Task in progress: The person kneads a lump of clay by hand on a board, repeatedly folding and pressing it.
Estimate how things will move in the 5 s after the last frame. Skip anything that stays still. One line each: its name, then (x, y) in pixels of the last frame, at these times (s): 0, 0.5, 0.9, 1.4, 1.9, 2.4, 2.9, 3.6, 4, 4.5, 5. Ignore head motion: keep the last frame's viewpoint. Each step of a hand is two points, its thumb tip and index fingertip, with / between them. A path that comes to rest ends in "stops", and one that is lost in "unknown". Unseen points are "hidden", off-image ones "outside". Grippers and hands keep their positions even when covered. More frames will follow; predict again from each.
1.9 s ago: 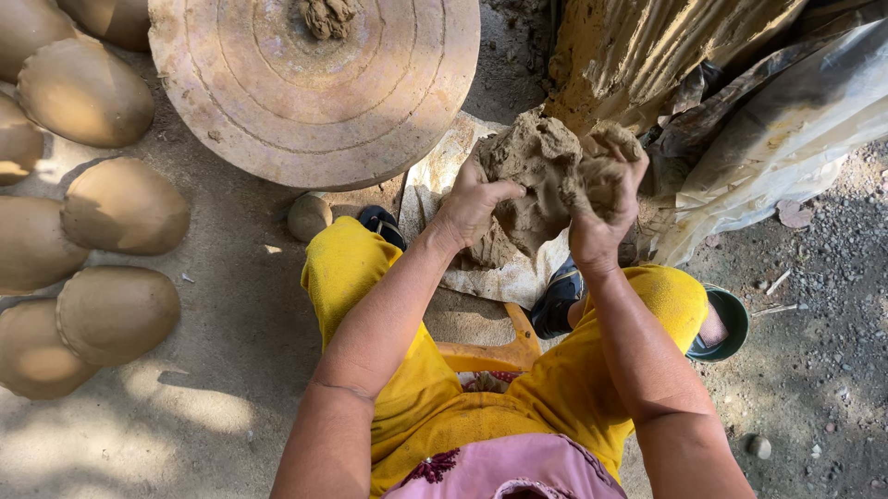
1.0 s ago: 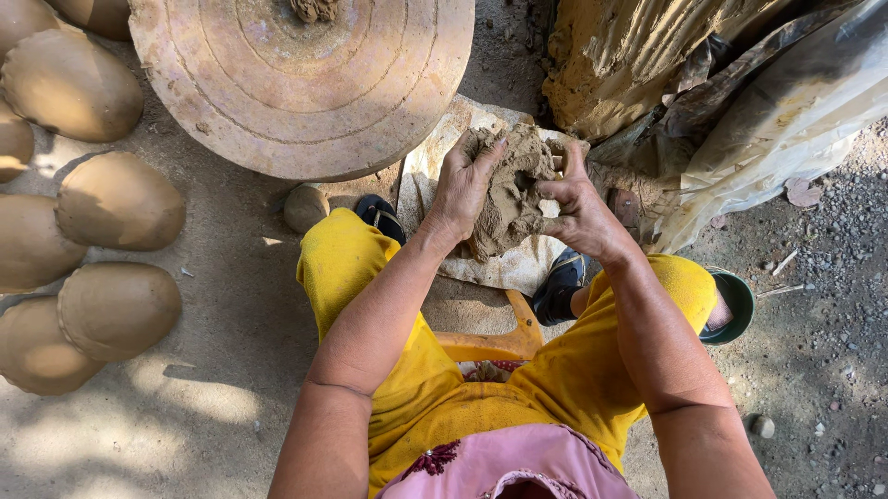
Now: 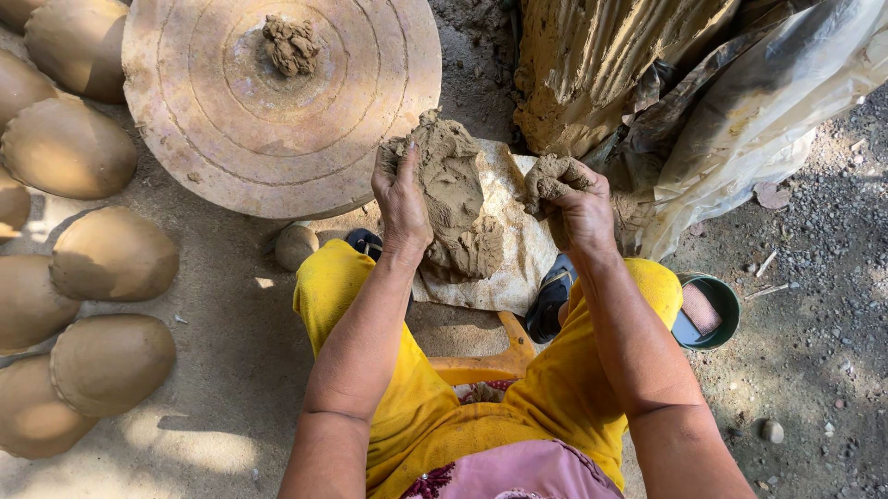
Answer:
large lump of wet brown clay: (444, 173) (451, 175) (451, 175) (451, 173) (452, 174) (454, 171) (455, 170) (454, 169) (455, 168) (497, 163) (513, 199)
left hand: (410, 148)/(409, 135) (420, 152)/(421, 145) (420, 151)/(422, 144) (420, 150)/(421, 141) (418, 150)/(421, 143) (423, 151)/(424, 141) (422, 146)/(422, 136) (419, 147)/(418, 134) (418, 150)/(416, 136) (420, 157)/(461, 140) (489, 214)/(477, 151)
right hand: (538, 181)/(543, 166) (554, 177)/(548, 162) (542, 176)/(542, 165) (529, 186)/(539, 151) (540, 165)/(541, 157) (547, 168)/(546, 152) (528, 170)/(520, 149) (536, 167)/(528, 151) (551, 168)/(549, 155) (516, 203)/(531, 141) (538, 200)/(538, 166)

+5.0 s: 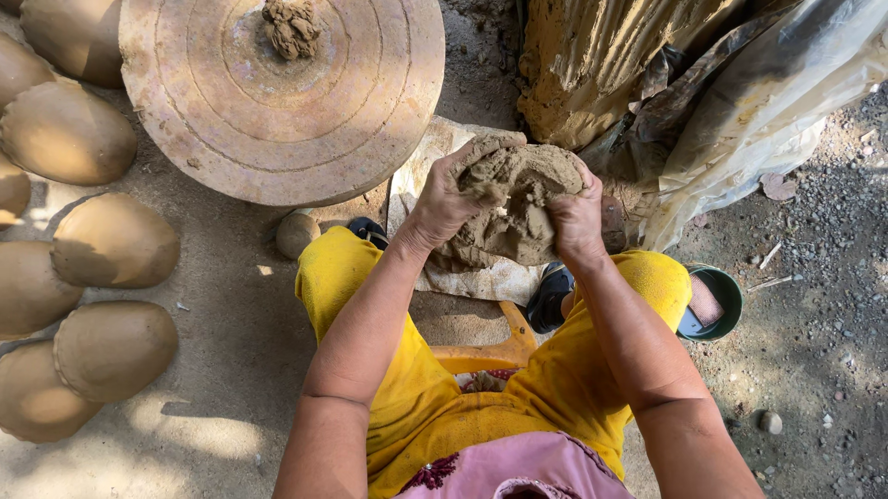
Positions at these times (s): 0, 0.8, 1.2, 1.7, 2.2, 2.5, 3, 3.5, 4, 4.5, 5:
large lump of wet brown clay: (519, 194) (497, 169) (524, 167) (533, 202) (499, 165) (520, 174) (531, 198) (524, 194) (538, 176) (537, 195) (523, 194)
left hand: (495, 208)/(484, 145) (457, 144)/(454, 155) (479, 192)/(469, 143) (519, 199)/(514, 168) (458, 140)/(461, 166) (476, 164)/(485, 151) (514, 206)/(518, 144) (444, 158)/(457, 107) (509, 199)/(485, 150) (534, 228)/(509, 123) (508, 170)/(503, 161)
right hand: (544, 195)/(545, 160) (522, 214)/(558, 132) (558, 176)/(567, 138) (537, 197)/(546, 176) (509, 225)/(581, 118) (520, 192)/(553, 136) (540, 189)/(547, 171) (548, 188)/(550, 164) (559, 183)/(570, 152) (545, 194)/(555, 163) (560, 200)/(576, 106)

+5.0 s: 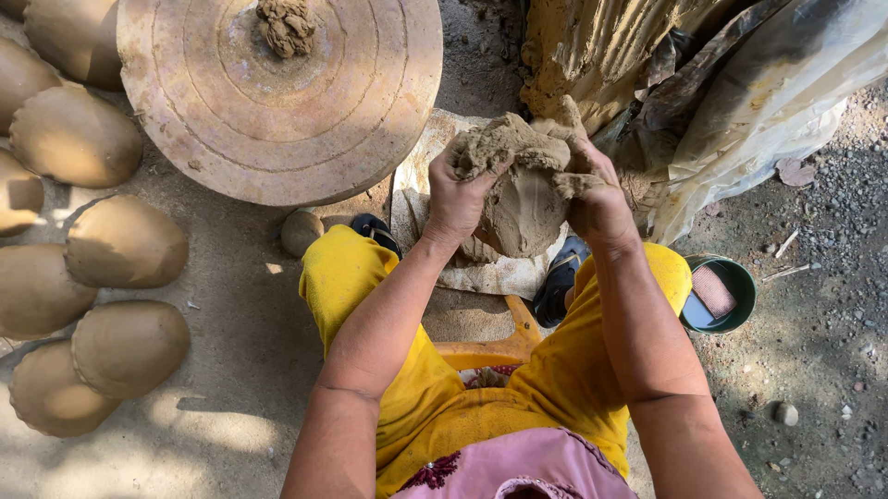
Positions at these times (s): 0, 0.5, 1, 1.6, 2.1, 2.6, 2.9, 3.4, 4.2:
large lump of wet brown clay: (519, 183) (502, 164) (534, 163) (525, 193) (501, 164) (527, 172) (540, 152) (536, 177) (516, 173)
left hand: (503, 160)/(498, 150) (471, 159)/(464, 147) (498, 203)/(489, 132) (504, 174)/(504, 162) (468, 155)/(466, 149) (481, 164)/(494, 140) (534, 204)/(458, 107) (522, 176)/(514, 154) (488, 154)/(484, 144)
right hand: (555, 188)/(570, 90) (508, 194)/(533, 126) (577, 149)/(594, 124) (530, 189)/(532, 161) (498, 218)/(566, 107) (556, 161)/(570, 139) (569, 158)/(590, 134) (574, 165)/(573, 140) (600, 145)/(613, 133)

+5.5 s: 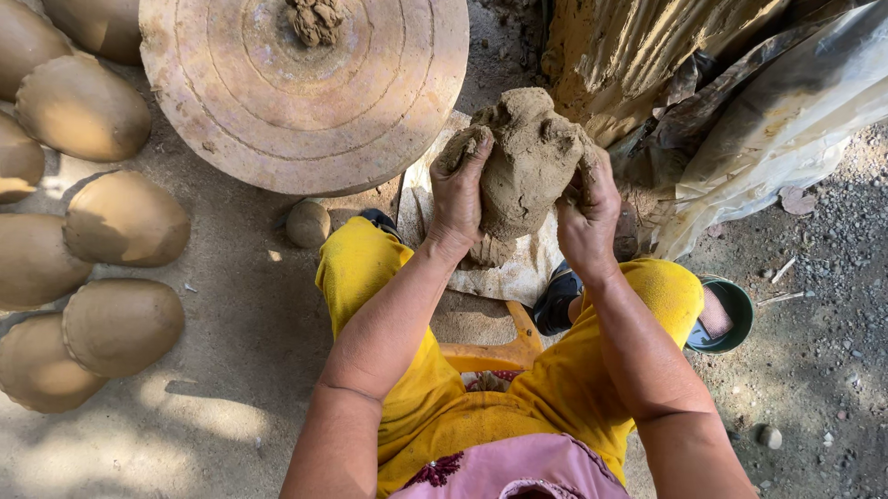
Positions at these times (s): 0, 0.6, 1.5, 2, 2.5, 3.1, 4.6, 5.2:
large lump of wet brown clay: (526, 161) (509, 152) (521, 163) (534, 173) (518, 159) (525, 171) (504, 156) (508, 163)
left hand: (490, 144)/(488, 139) (471, 133)/(471, 123) (501, 154)/(498, 142) (517, 164)/(507, 147) (484, 133)/(483, 127) (511, 156)/(502, 136) (475, 140)/(474, 135) (476, 143)/(476, 138)
right hand: (564, 191)/(557, 153) (626, 177)/(643, 153) (553, 200)/(564, 151) (533, 206)/(546, 173) (509, 228)/(511, 201) (518, 211)/(525, 186) (602, 186)/(615, 135) (596, 180)/(594, 145)

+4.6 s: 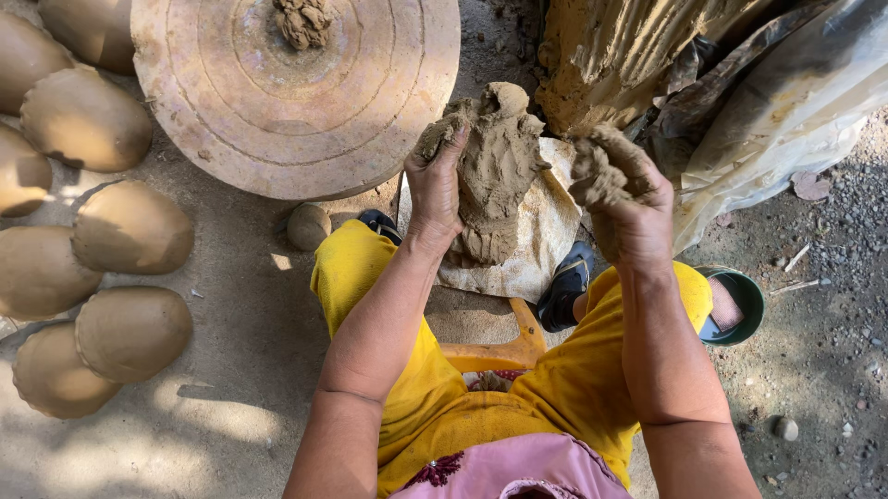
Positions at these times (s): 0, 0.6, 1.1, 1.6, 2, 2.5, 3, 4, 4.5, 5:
large lump of wet brown clay: (494, 152) (499, 160) (512, 166) (538, 178) (597, 146) (570, 149) (577, 149) (512, 153) (511, 152) (494, 159)
left hand: (464, 138)/(464, 133) (466, 141)/(466, 135) (474, 146)/(480, 133) (499, 157)/(511, 148) (566, 237)/(515, 98) (537, 160)/(535, 148) (560, 212)/(513, 118) (495, 150)/(469, 120) (495, 157)/(452, 122) (474, 163)/(435, 120)
right hand: (592, 180)/(603, 128) (586, 174)/(584, 139) (598, 165)/(593, 122) (560, 189)/(575, 155) (611, 164)/(659, 135) (569, 199)/(606, 141) (596, 172)/(616, 146) (604, 148)/(600, 105) (520, 195)/(519, 164) (571, 194)/(570, 173)

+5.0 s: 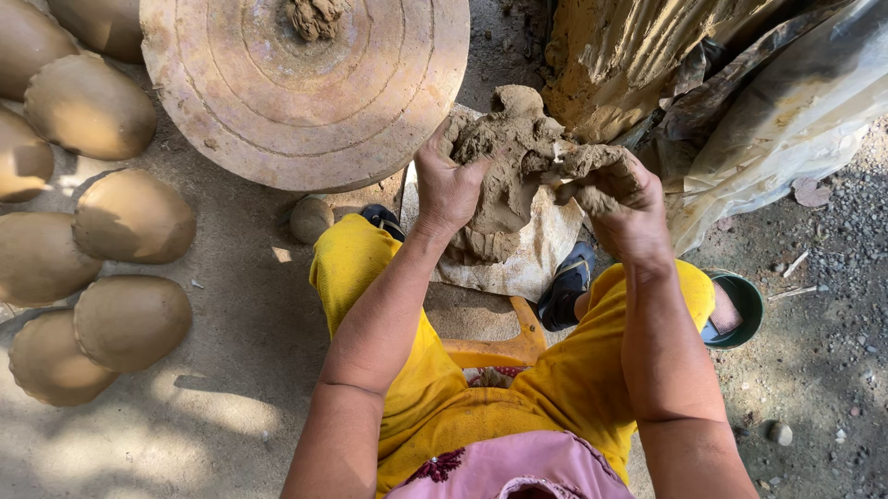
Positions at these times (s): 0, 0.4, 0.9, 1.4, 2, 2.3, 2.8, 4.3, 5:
large lump of wet brown clay: (504, 158) (486, 149) (508, 155) (517, 155) (553, 171) (581, 153) (577, 145) (505, 139) (507, 141)
left hand: (483, 162)/(445, 117) (466, 140)/(429, 112) (496, 152)/(477, 122) (499, 150)/(460, 118) (540, 157)/(533, 128) (580, 227)/(510, 104) (561, 165)/(543, 138) (479, 154)/(434, 124) (480, 150)/(451, 124)
right hand: (581, 195)/(580, 174) (580, 169)/(586, 163) (586, 178)/(599, 151) (573, 171)/(594, 131) (571, 180)/(581, 157) (597, 164)/(612, 142) (594, 176)/(614, 138) (513, 222)/(500, 196) (516, 228)/(514, 211)

